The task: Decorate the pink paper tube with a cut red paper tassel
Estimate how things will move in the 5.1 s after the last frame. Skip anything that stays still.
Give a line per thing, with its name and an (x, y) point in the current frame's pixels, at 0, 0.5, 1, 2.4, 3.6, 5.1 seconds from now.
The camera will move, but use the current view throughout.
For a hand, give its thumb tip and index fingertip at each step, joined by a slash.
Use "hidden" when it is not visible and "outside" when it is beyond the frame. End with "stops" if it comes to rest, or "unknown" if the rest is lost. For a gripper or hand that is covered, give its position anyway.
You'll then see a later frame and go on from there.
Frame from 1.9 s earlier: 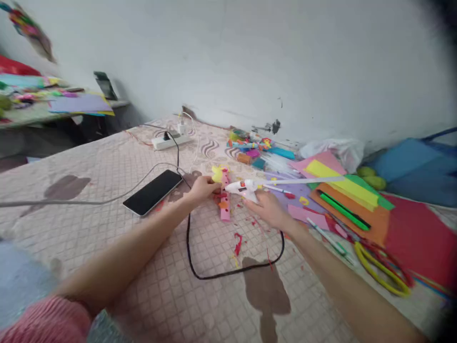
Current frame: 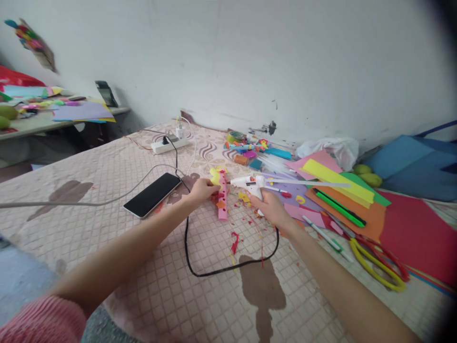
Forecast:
white hot glue gun: (250, 184) (258, 178) (263, 179) (265, 180) (271, 180) (262, 178)
decorated pink paper tube: (222, 195) (222, 195) hidden (224, 195) (222, 184) (221, 189)
right hand: (249, 195)/(251, 201) (256, 190)/(255, 193) (259, 189)/(260, 195) (262, 191)/(263, 197) (266, 190)/(265, 193) (259, 190)/(260, 187)

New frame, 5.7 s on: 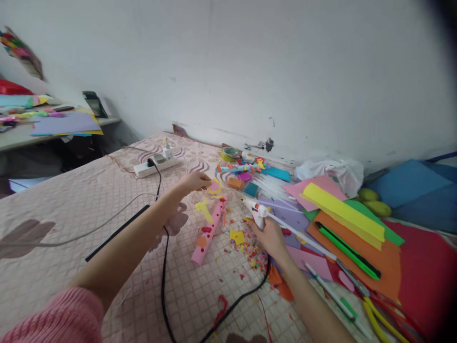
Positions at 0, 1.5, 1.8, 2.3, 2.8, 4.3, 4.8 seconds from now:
yellow and pink paper cutout: (214, 188) (216, 195) (213, 195) (210, 194) (208, 200) (207, 191) (210, 193)
left hand: (210, 185)/(210, 186) (214, 194)/(211, 195) (212, 195)/(209, 196) (209, 195)/(206, 195) (208, 198)/(203, 198) (205, 191)/(200, 194) (208, 193)/(205, 195)

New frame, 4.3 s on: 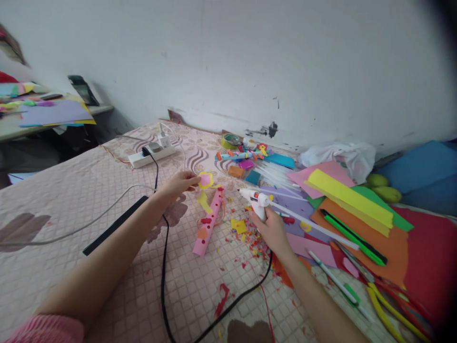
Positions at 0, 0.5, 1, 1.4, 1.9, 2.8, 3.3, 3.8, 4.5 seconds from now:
yellow and pink paper cutout: (206, 180) (209, 182) (206, 182) (205, 182) (208, 181) (208, 185) (214, 191) stops
left hand: (204, 180)/(198, 183) (207, 182)/(204, 185) (204, 183)/(201, 183) (204, 184)/(200, 183) (208, 184)/(202, 184) (208, 186)/(203, 184) (213, 186)/(210, 188) stops
right hand: (252, 211)/(252, 211) (249, 209)/(250, 207) (248, 209)/(249, 206) (249, 207)/(250, 208) (252, 207)/(255, 212) (248, 211)/(250, 221) (250, 216)/(256, 232) (250, 215)/(259, 231) (249, 216)/(255, 230)

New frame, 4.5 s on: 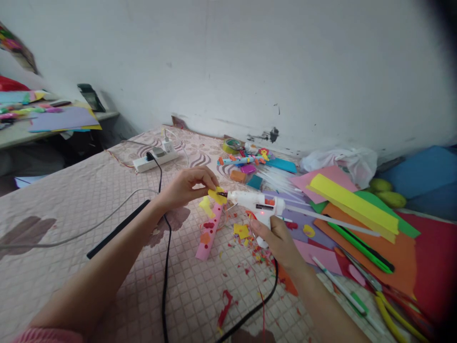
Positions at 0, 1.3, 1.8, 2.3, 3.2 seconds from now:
yellow and pink paper cutout: (217, 195) (205, 190) (205, 193) stops
left hand: (214, 190)/(214, 192) (206, 189)/(201, 193) (207, 192)/(202, 194) (210, 194)/(206, 193) (206, 189)/(199, 187)
right hand: (252, 221)/(258, 235) (258, 212)/(259, 217) stops

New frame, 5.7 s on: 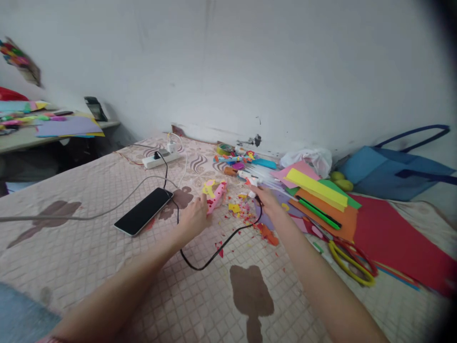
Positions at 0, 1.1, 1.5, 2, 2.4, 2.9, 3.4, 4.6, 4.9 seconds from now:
white hot glue gun: (251, 181) (238, 184) (239, 188) stops
decorated pink paper tube: (215, 199) (209, 196) (210, 194) (204, 203) stops
crumpled red paper scrap: (220, 249) (220, 249) (220, 249) (220, 249) (220, 249) (219, 256) (223, 259) (248, 268) (252, 262)
left hand: (209, 214)/(207, 205) (205, 201)/(200, 194) (210, 202)/(209, 206) (227, 230)/(227, 234) (229, 237)/(213, 240) (208, 273)/(203, 263) (207, 282)/(202, 282) (208, 278)/(201, 277) (209, 278)/(202, 278)
right hand: (249, 186)/(250, 191) (238, 195)/(242, 192) (268, 218)/(265, 219) (250, 250)/(247, 253) (259, 248)/(258, 243) (216, 269)/(213, 255) (237, 233)/(237, 241) (242, 251)/(243, 257) (224, 268)/(226, 271)

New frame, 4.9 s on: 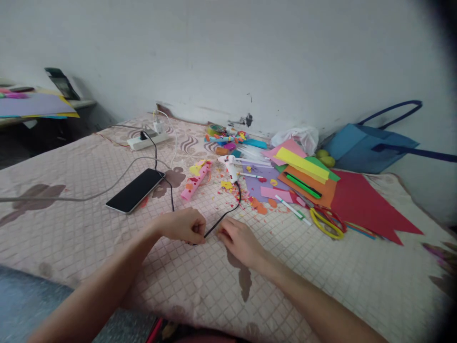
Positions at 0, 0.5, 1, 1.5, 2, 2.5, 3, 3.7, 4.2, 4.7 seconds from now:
crumpled red paper scrap: (243, 227) (250, 219) (256, 212) (247, 211) hidden hidden hidden hidden hidden hidden
white and green marker pen: (293, 210) (293, 210) (293, 210) (293, 210) (293, 210) (293, 210) (293, 210) (286, 200) (280, 216) (280, 216)
left hand: (204, 243)/(198, 243) (202, 243)/(197, 243) (203, 243)/(197, 243) (204, 244)/(196, 243) (213, 219)/(201, 224) (262, 257)/(264, 264) (277, 258)/(269, 257) (272, 259)/(267, 267) (266, 272)/(262, 274) (272, 270)/(268, 273)
right hand: (218, 234)/(220, 236) (217, 219)/(219, 227) (255, 199)/(254, 207) (244, 210)/(243, 210) (263, 163)/(264, 162) (282, 182)/(282, 190) (271, 219)/(272, 226) (289, 208)/(286, 208) (294, 210)/(298, 222) (331, 206)/(329, 211)

